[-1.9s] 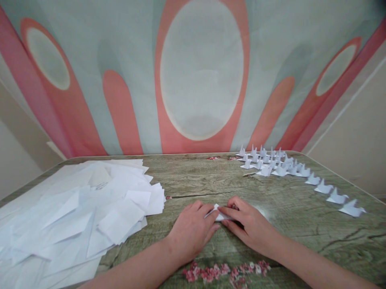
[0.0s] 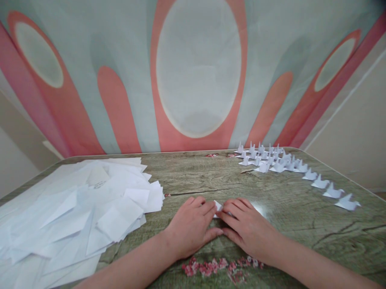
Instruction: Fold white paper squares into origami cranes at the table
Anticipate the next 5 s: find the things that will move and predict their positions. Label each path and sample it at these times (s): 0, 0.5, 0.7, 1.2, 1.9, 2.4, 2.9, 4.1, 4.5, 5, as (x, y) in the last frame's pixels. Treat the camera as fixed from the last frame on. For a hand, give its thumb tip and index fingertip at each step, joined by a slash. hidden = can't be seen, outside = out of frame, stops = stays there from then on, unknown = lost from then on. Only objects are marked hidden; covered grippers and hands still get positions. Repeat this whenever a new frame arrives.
left hand: (224, 234)/(220, 212) (226, 239)/(219, 212) (225, 239)/(219, 212) (225, 240)/(220, 211) (226, 247)/(222, 220) (225, 249)/(219, 219) (217, 257)/(207, 223) (215, 258)/(206, 224) (216, 261)/(206, 223) (203, 234)/(208, 209)
right hand: (224, 230)/(216, 218) (222, 234)/(217, 216) (225, 237)/(223, 216) (240, 222)/(235, 216) (229, 226)/(224, 217) (230, 224)/(223, 215) (231, 226)/(224, 215) (233, 213)/(225, 206) (224, 217)/(223, 211) (225, 215)/(227, 217)

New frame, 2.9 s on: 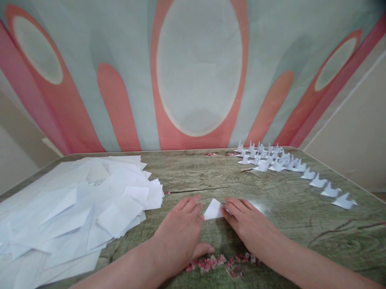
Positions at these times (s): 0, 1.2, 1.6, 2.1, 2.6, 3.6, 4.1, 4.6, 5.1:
left hand: (215, 252)/(206, 219) (214, 254)/(205, 220) (214, 257)/(205, 219) (202, 230)/(207, 206) (211, 218)/(217, 203) (207, 214)/(212, 202) (215, 234)/(214, 217) (208, 210)/(207, 218) (211, 214)/(213, 205)
right hand: (230, 223)/(222, 212) (232, 210)/(224, 204) (223, 214)/(222, 209) (223, 212)/(226, 214) (227, 212)/(220, 214) (227, 214)/(218, 214) (227, 212)/(221, 213) (225, 205)/(224, 211) (222, 203)/(220, 205)

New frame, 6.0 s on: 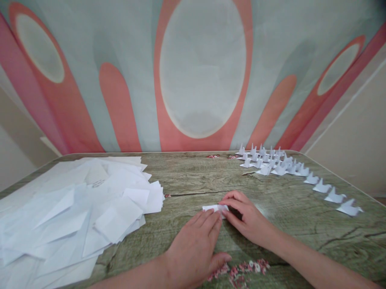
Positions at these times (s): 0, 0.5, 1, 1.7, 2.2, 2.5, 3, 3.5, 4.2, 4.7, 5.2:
right hand: (226, 212)/(219, 208) (226, 214)/(221, 208) (228, 219)/(221, 208) (228, 219)/(220, 208) (230, 219)/(221, 209) (230, 219)/(223, 210) (229, 219)/(223, 210) (229, 217)/(223, 210) stops

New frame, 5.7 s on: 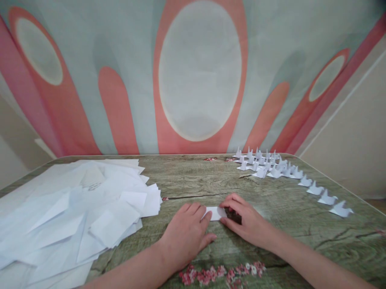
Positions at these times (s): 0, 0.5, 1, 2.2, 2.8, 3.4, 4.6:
white origami paper square: (214, 214) (213, 213) (215, 213) (213, 213) (213, 215) (213, 215) (217, 226)
left hand: (216, 238)/(213, 216) (217, 241)/(213, 216) (218, 245)/(212, 216) (221, 254)/(214, 220) (209, 248)/(204, 224) (208, 241)/(203, 225) (204, 221)/(205, 225)
right hand: (226, 219)/(221, 211) (224, 227)/(212, 221) (227, 228)/(220, 223) (227, 229)/(217, 222) (233, 229)/(224, 225) (225, 222)/(218, 204) (230, 224)/(221, 225)

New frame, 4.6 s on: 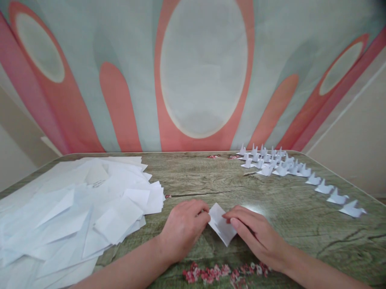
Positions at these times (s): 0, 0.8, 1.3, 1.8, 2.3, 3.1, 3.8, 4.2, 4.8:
white origami paper square: (221, 224) (218, 218) (217, 213) (216, 213) (216, 210) (220, 213) (218, 211) (221, 211) (221, 208)
left hand: (207, 219)/(208, 223) (208, 230)/(209, 233) (212, 223)/(209, 230) (212, 219)/(213, 208) (235, 273)/(228, 224) (217, 236)/(221, 208) (219, 224)/(215, 207) (222, 219)/(225, 210) (221, 215)/(224, 200)
right hand: (234, 223)/(224, 223) (241, 219)/(226, 221) (233, 217)/(228, 222) (226, 210)/(227, 214) (226, 209)/(226, 215) (228, 209)/(223, 209) (230, 208)/(225, 209) (229, 207)/(229, 211) (228, 209)/(229, 213)

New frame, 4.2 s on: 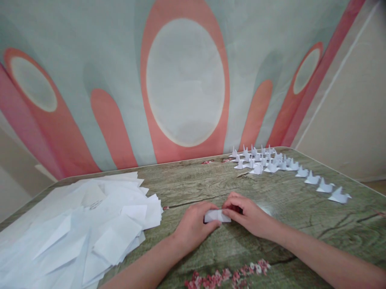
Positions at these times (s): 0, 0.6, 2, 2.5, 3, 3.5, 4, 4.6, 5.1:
white origami paper square: (217, 216) (217, 213) (220, 214) (220, 215) (220, 218) (221, 219) (219, 208) (220, 206) (221, 206)
left hand: (219, 225)/(221, 215) (218, 220)/(219, 205) (216, 210)/(211, 206) (217, 210)/(211, 206) (218, 213)/(213, 209) (221, 214)/(216, 209) (225, 214)/(216, 205) (222, 207)/(216, 201) (218, 203)/(217, 206)
right hand: (225, 211)/(226, 216) (224, 213)/(226, 217) (223, 212)/(228, 219) (224, 212)/(229, 219) (223, 213)/(223, 216) (225, 214)/(226, 220) (226, 207)/(226, 215) (227, 203)/(227, 211) (227, 202)/(228, 210)

